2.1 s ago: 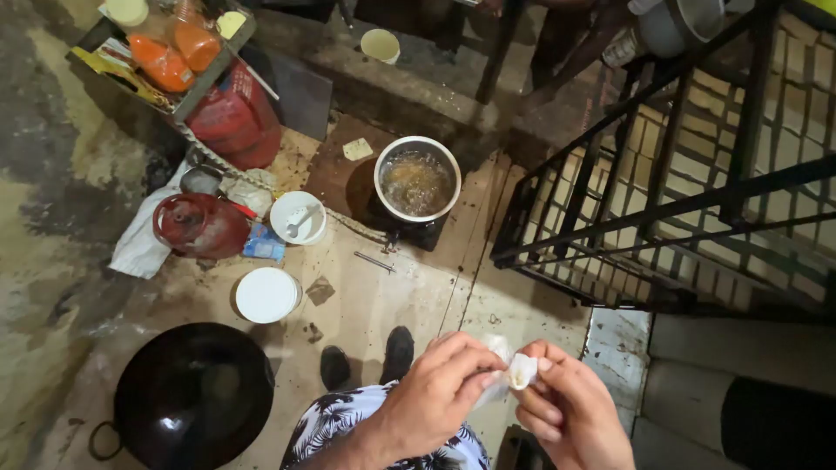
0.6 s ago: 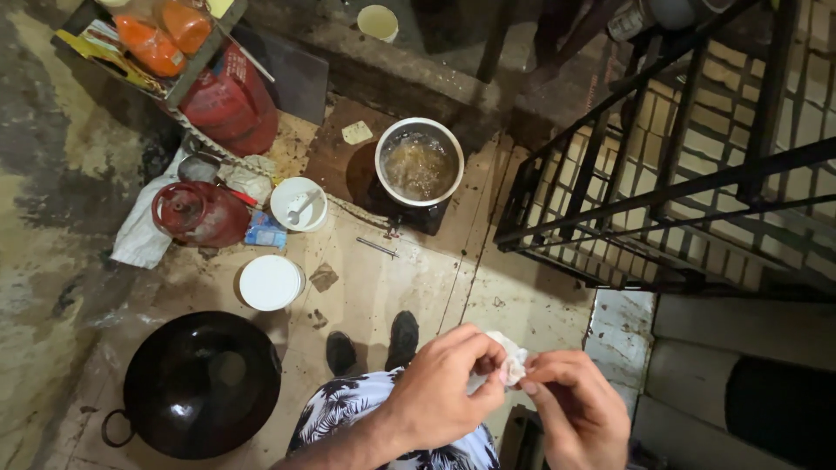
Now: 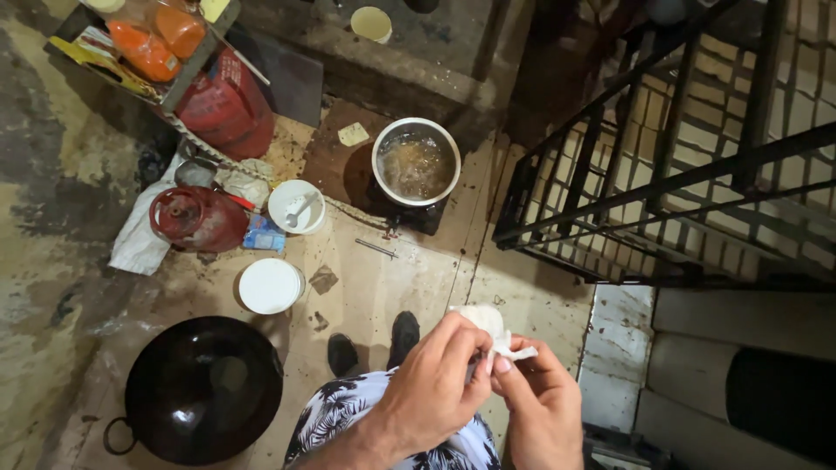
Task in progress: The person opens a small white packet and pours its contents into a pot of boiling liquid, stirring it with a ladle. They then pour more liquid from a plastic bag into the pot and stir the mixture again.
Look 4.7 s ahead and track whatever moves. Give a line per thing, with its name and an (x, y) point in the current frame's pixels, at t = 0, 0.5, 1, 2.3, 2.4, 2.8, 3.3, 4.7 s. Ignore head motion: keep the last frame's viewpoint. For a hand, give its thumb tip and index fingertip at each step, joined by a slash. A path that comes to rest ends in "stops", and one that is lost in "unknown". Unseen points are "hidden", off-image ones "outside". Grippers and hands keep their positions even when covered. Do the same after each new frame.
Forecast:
small translucent white plastic bag: (489, 332) (475, 326) (472, 330) (449, 341) (446, 341) (441, 346) (444, 343) (437, 344)
left hand: (490, 364)/(485, 349) (483, 365)/(500, 335) (476, 356)/(463, 345) (456, 372)/(451, 351) (460, 377)/(454, 352) (446, 377)/(440, 347) (442, 362)/(432, 348) (442, 374)/(443, 356)
right hand: (502, 361)/(503, 344) (489, 368)/(494, 350) (484, 355)/(488, 346) (463, 386)/(470, 373) (461, 394)/(467, 378) (460, 403)/(456, 380) (452, 370)/(458, 359) (457, 375)/(450, 374)

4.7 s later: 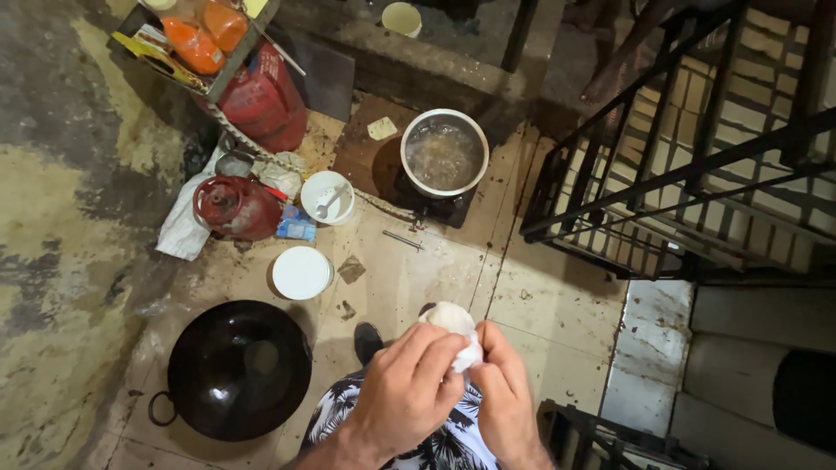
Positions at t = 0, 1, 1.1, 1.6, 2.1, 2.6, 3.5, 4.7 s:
small translucent white plastic bag: (456, 332) (447, 346) (459, 342) (511, 355) (542, 378) (479, 420) (490, 370) (488, 372)
left hand: (461, 361)/(462, 343) (450, 367)/(438, 326) (460, 364)/(455, 335) (504, 372)/(511, 354) (532, 387)/(531, 378) (484, 403)/(489, 418) (479, 396)/(482, 370) (473, 376)/(468, 357)
right hand: (476, 364)/(469, 363) (486, 358)/(483, 350) (493, 355)/(491, 346) (542, 372)/(538, 363) (561, 372)/(560, 376) (552, 372)/(546, 364) (528, 380)/(521, 382) (492, 401)/(506, 397)

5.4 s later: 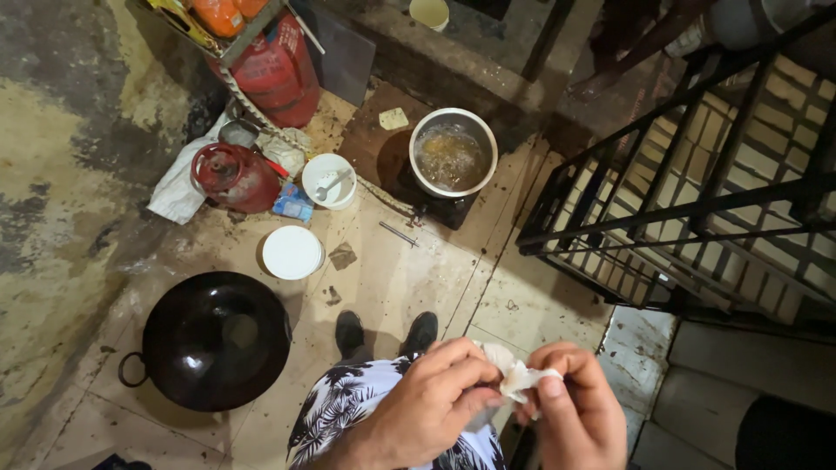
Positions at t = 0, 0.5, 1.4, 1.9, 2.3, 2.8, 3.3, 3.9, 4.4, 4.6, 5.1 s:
small translucent white plastic bag: (504, 372) (498, 376) (509, 344) (488, 362) (482, 348) (452, 364) (445, 330) (420, 259) (458, 228) (467, 199) (471, 159)
left hand: (497, 395)/(493, 375) (487, 392)/(484, 386) (465, 361)/(460, 360) (453, 357)/(460, 348) (478, 375)/(489, 351) (464, 365)/(454, 351) (407, 333)/(427, 328) (428, 285)/(456, 237) (460, 226)/(475, 194) (467, 209)/(478, 174) (466, 180)/(467, 153)
right hand: (550, 378)/(547, 377) (520, 376)/(518, 363) (585, 344)/(553, 310) (526, 384)/(526, 369) (506, 372)/(508, 357) (477, 388)/(488, 381) (515, 361)/(497, 344) (459, 292)/(451, 280) (461, 261)/(466, 262) (481, 227)/(479, 228) (515, 132)/(513, 128)

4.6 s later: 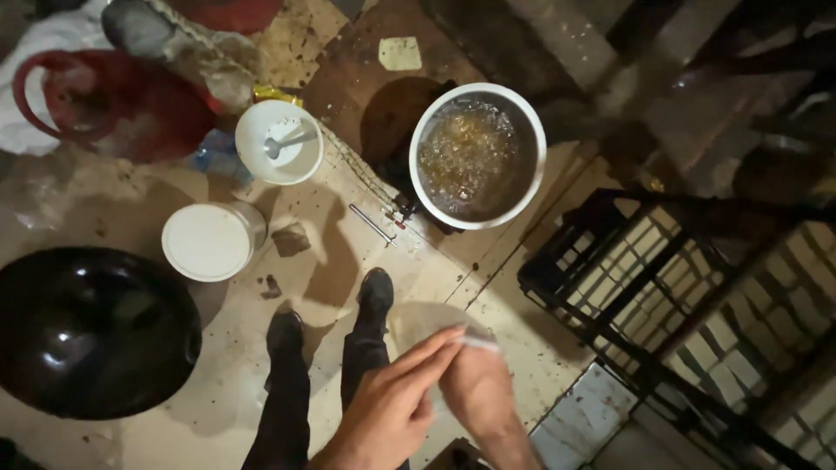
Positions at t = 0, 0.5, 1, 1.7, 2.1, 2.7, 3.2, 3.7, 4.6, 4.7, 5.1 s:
small translucent white plastic bag: (434, 329) (463, 240) (428, 252) (429, 246) (431, 274) (452, 247) (427, 238) (430, 238) (431, 240) (427, 239) (416, 252)
left hand: (418, 400)/(459, 333) (443, 277)/(459, 227) (413, 282)/(422, 237) (429, 286)/(440, 237) (434, 298)/(453, 264) (439, 272)/(452, 220) (419, 266)/(423, 218) (417, 267)/(424, 220) (410, 267)/(425, 221) (404, 267)/(421, 220) (380, 271)/(403, 232)
right hand: (447, 362)/(445, 359) (557, 186)/(557, 173) (567, 143)/(565, 140) (434, 279)/(432, 277) (433, 298)/(439, 297) (492, 241)/(484, 235) (567, 117)/(558, 120) (553, 137)/(557, 137) (462, 263)/(472, 218) (460, 280)/(461, 246) (464, 274)/(459, 264)

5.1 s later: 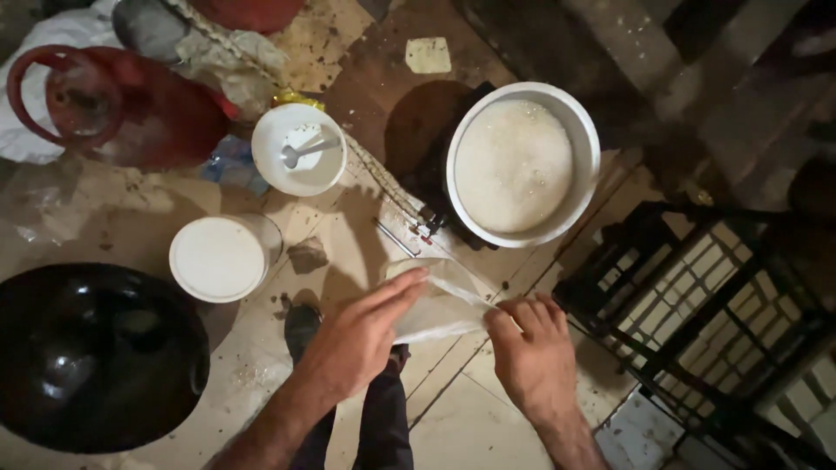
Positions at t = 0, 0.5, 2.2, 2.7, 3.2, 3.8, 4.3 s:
small translucent white plastic bag: (436, 303) (407, 370) hidden hidden (398, 333) (204, 359) (253, 330)
small metal ladle: (308, 150) (308, 150) (308, 150) (308, 150) (308, 150) (308, 150) (285, 102)
left hand: (389, 325)/(422, 278) (354, 378)/(386, 350) unknown
right hand: (496, 334)/(491, 322) (471, 389)/(456, 377) unknown

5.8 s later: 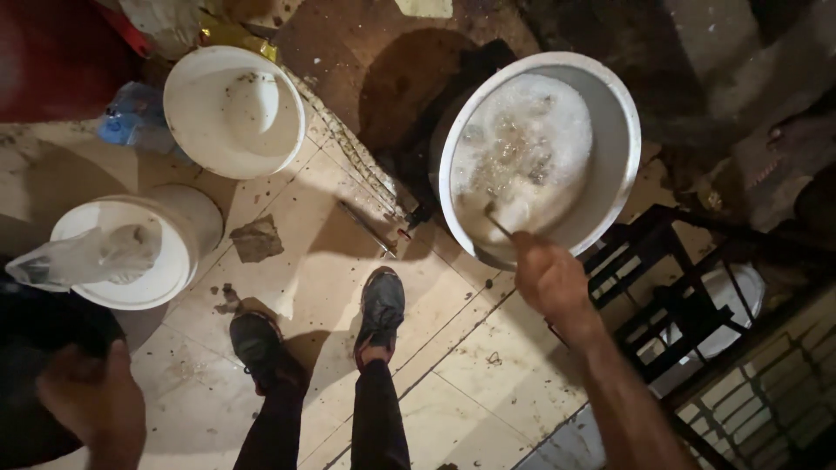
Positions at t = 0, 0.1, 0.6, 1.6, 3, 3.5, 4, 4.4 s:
small metal ladle: (500, 226) (495, 226) (554, 149) (483, 193) (525, 203) (573, 183) (491, 206) (560, 167)
left hand: (121, 356)/(69, 361) (130, 361)/(81, 366) (142, 360)/(97, 358) (158, 352)/(157, 356) (175, 347)/(184, 335) (174, 344)/(186, 330) (220, 339)/(206, 326) (200, 336)/(200, 324)
right hand: (533, 257)/(530, 257) (528, 257)/(528, 263) (571, 157)/(574, 196) (507, 200)/(511, 217) (539, 217)/(546, 219) (619, 200)/(624, 197) (512, 217)/(534, 225) (586, 179)/(590, 200)

